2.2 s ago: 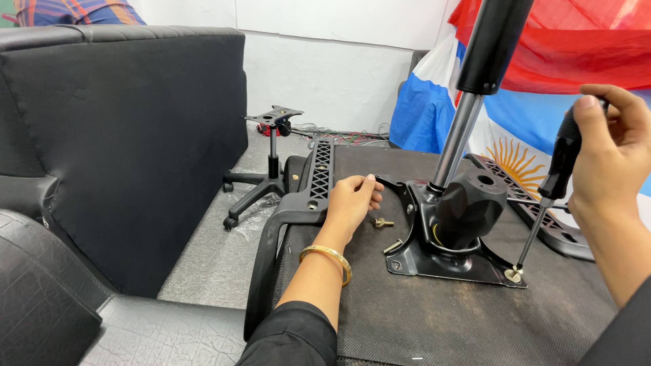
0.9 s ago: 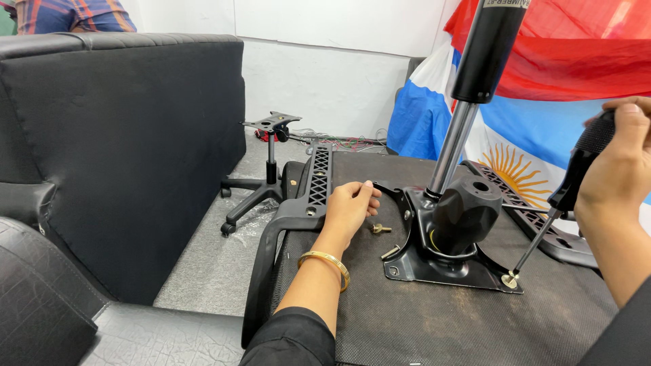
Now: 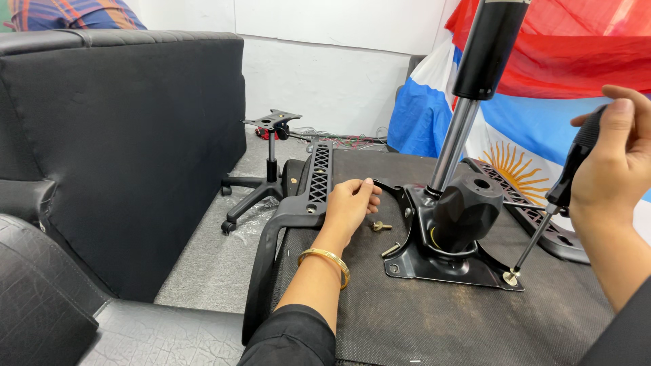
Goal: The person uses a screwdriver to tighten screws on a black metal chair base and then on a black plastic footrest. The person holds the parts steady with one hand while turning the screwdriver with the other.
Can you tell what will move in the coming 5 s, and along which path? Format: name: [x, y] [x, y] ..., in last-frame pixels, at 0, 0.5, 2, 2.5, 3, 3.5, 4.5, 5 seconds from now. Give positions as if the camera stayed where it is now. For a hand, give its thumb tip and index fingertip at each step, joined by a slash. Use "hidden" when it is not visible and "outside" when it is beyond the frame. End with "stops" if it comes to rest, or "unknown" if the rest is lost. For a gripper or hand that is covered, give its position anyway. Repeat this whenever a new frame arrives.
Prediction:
black-handled screwdriver: [563, 189] [560, 189] [566, 191] [563, 191] [555, 186] [551, 184] [564, 190] [562, 189]
right hand: [618, 109]/[605, 104] [614, 109]/[598, 108] [610, 95]/[610, 100] [605, 103]/[608, 106] [574, 100]/[591, 102] [555, 106]/[579, 104] [609, 100]/[604, 103] [623, 103]/[601, 104]

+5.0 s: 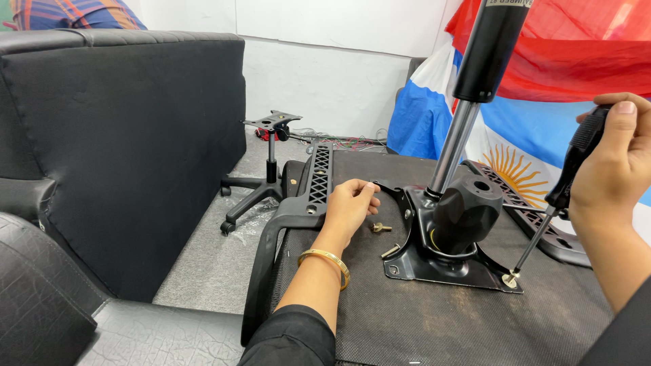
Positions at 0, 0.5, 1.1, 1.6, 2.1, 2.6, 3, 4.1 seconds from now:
right hand: [623, 107]/[601, 107] [594, 107]/[592, 102] [600, 105]/[602, 102] [603, 107]/[611, 107] [587, 105]/[610, 104] [619, 106]/[609, 106] [604, 97]/[598, 103] [585, 103]/[601, 102]

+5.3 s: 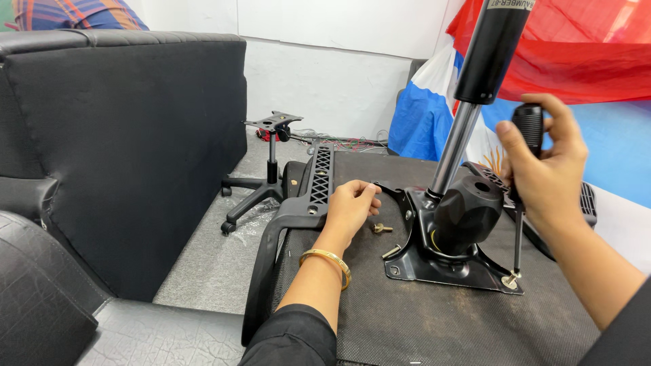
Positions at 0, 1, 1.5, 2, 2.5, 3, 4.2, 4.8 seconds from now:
black-handled screwdriver: [521, 188] [514, 189] [541, 188] [552, 187] stops
right hand: [506, 126]/[523, 103] [501, 131]/[517, 98] [536, 120]/[567, 103] [577, 115]/[590, 106] [561, 118]/[587, 108] [573, 115]/[581, 105] [565, 104]/[569, 105] [573, 104]/[573, 105]

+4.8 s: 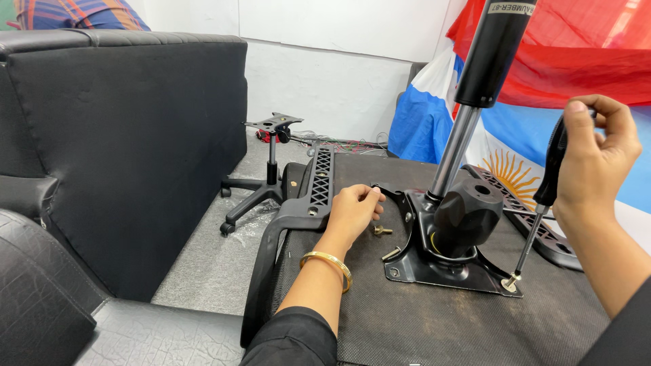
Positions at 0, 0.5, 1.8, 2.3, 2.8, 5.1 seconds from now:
right hand: [571, 105]/[572, 107] [587, 105]/[580, 104] [573, 108]/[578, 100] [564, 104]/[571, 100] [545, 116]/[567, 109] [580, 103]/[585, 101]

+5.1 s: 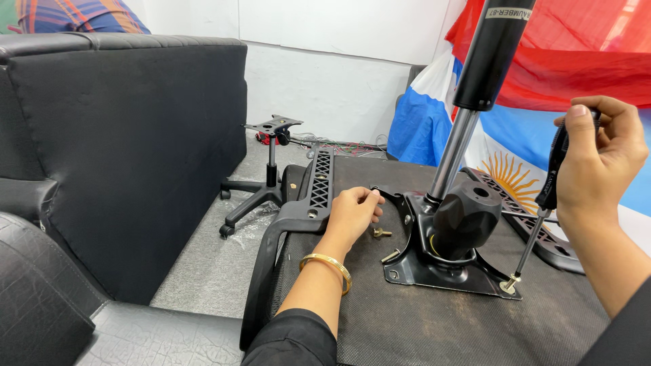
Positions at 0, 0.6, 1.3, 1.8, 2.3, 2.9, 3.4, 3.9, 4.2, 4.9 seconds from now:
black-handled screwdriver: [549, 192] [548, 192] [546, 191] [548, 192] [550, 191] [551, 191] [552, 192] [556, 191] [582, 201] [589, 246]
left hand: [377, 192]/[382, 203] [378, 192]/[382, 202] [377, 192]/[382, 203] [377, 192]/[382, 203] [377, 192]/[382, 203] [377, 192]/[382, 202] [377, 192]/[382, 203] [386, 178]/[382, 191] [471, 237]/[459, 229] [520, 290]/[507, 276]
right hand: [577, 106]/[581, 105] [582, 107]/[577, 104] [581, 109]/[577, 105] [581, 112]/[580, 109] [573, 106]/[578, 106] [570, 111]/[574, 107] [566, 124]/[585, 116] [567, 126]/[599, 109] [613, 142]/[585, 162] [630, 224]/[602, 223]

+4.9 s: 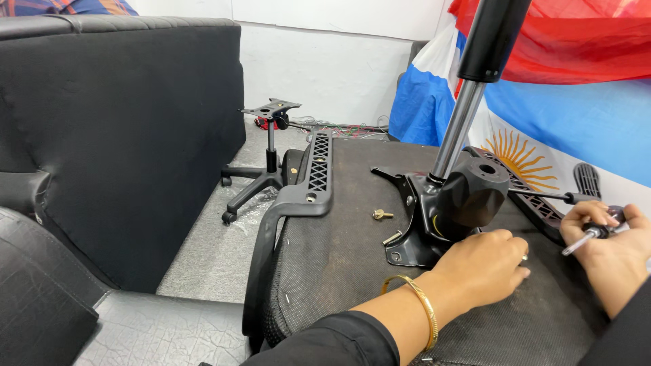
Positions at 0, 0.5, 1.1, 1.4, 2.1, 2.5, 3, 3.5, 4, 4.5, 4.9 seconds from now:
black-handled screwdriver: [597, 230] [594, 232] [591, 219] [596, 222] [609, 228] [600, 210] [619, 187] [605, 191] [590, 177] stops
left hand: [527, 275]/[514, 261] [528, 264]/[514, 258] [535, 273]/[521, 256] [539, 269]/[523, 264] [528, 257]/[520, 261] [531, 255]/[515, 259] [532, 269]/[521, 258] [527, 266]/[515, 258] [526, 265]/[510, 260] [525, 273]/[524, 259] [426, 140]/[436, 158]
right hand: [640, 206]/[611, 206] [630, 204]/[602, 205] [645, 199]/[602, 196] [635, 194]/[613, 205] [625, 225]/[615, 227] [619, 203]/[615, 204] [647, 159]/[632, 177] [647, 152]/[618, 177] [614, 126]/[604, 144] [647, 120]/[611, 135] outside/[604, 132]

